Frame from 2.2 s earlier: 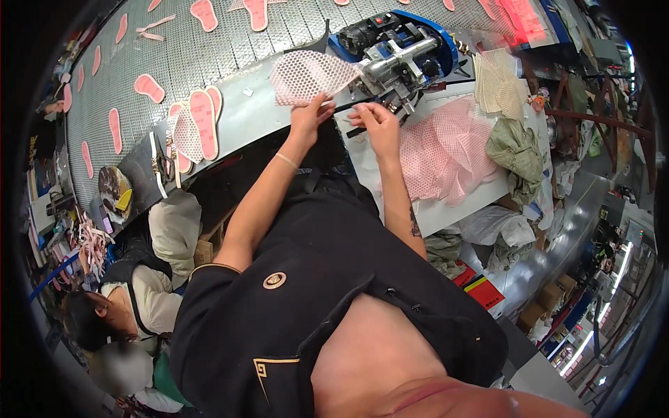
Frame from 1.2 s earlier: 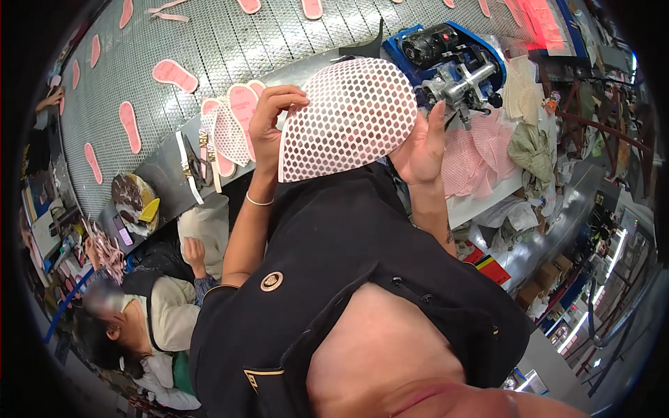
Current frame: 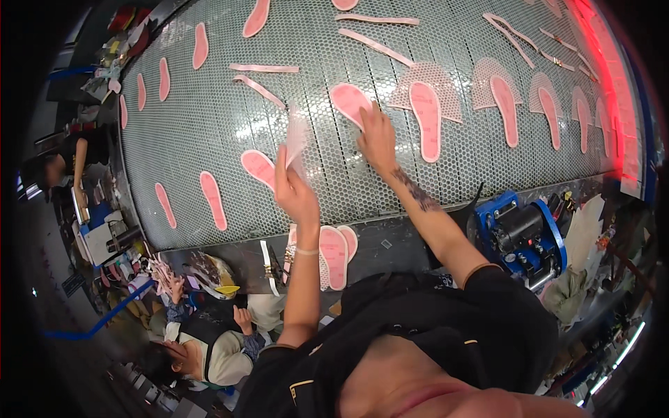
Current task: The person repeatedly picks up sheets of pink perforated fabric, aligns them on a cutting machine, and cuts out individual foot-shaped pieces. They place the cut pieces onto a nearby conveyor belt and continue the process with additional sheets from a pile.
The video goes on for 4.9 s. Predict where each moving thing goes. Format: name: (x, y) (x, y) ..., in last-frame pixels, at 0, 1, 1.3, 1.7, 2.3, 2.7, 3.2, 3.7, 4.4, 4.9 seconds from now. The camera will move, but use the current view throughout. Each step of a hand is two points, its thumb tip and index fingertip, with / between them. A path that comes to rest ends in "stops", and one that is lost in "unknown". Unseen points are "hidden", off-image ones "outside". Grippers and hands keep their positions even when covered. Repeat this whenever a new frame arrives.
pink perforated fabric piece: (296, 138) (371, 105) stops
pink insole: (354, 107) (376, 127) stops
left hand: (292, 166)/(285, 151) (356, 244)/(357, 240) (404, 274)/(403, 272) (463, 382)/(477, 376) (466, 395)/(487, 393) (465, 393)/(486, 393) (475, 411)/(501, 380) (486, 395)/(506, 374) (486, 394)/(505, 377) (482, 399)/(507, 381)
right hand: (366, 133)/(365, 108) (388, 235)/(387, 221) (430, 303)/(432, 293) (474, 382)/(479, 377) (488, 396)/(486, 393) (486, 397)/(484, 395) (498, 417)/(485, 394) outside/(489, 391) unknown

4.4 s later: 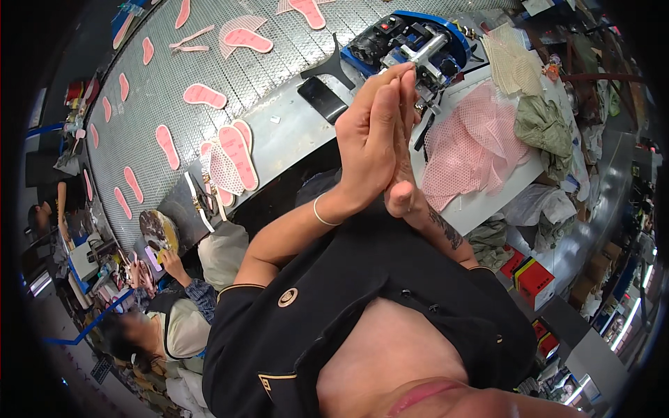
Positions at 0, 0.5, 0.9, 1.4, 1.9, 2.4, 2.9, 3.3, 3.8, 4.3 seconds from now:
left hand: (388, 96)/(403, 65) (427, 147)/(418, 72) (442, 154)/(447, 76) (433, 157)/(429, 125) (404, 137)/(405, 127) (400, 147)/(400, 139) (396, 119)/(392, 104) (400, 114)/(399, 101) (372, 100)/(367, 90) (368, 116)/(352, 104)

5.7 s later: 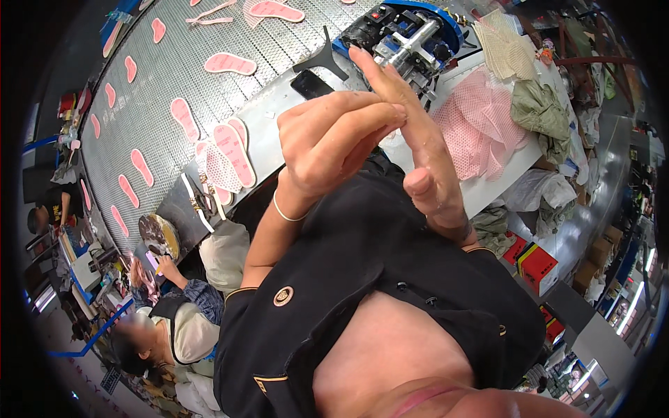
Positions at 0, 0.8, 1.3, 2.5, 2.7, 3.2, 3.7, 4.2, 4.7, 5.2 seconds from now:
left hand: (394, 118)/(391, 106) (364, 110)/(379, 101) (374, 111)/(385, 99) (368, 97)/(385, 80) (266, 73)/(344, 20) (257, 57)/(323, 3) (223, 86)/(289, 7) (260, 84)/(318, 11) (403, 139)/(412, 130) (398, 130)/(396, 119)
right hand: (413, 197)/(371, 65) (386, 110)/(397, 99) (394, 100)/(404, 92) (431, 120)/(435, 110) (399, 110)/(397, 97) (394, 123)/(391, 113) (360, 150)/(353, 133) (370, 136)/(378, 121) (399, 122)/(421, 56) (400, 133)/(415, 55)

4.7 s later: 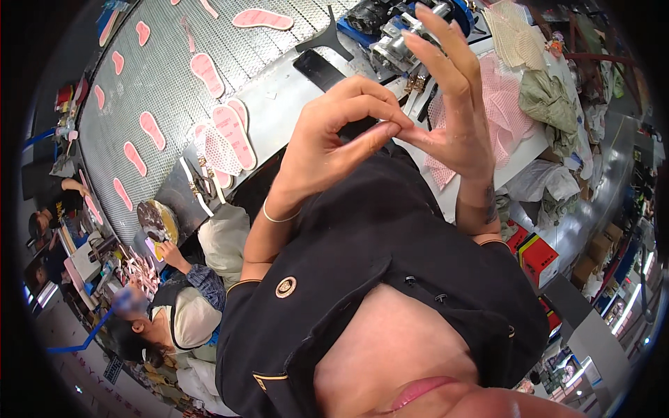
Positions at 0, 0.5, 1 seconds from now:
left hand: (392, 131)/(403, 122) (387, 121)/(384, 110) (413, 145)/(416, 134)
right hand: (389, 113)/(411, 40) (389, 125)/(404, 38) (396, 117)/(396, 31)

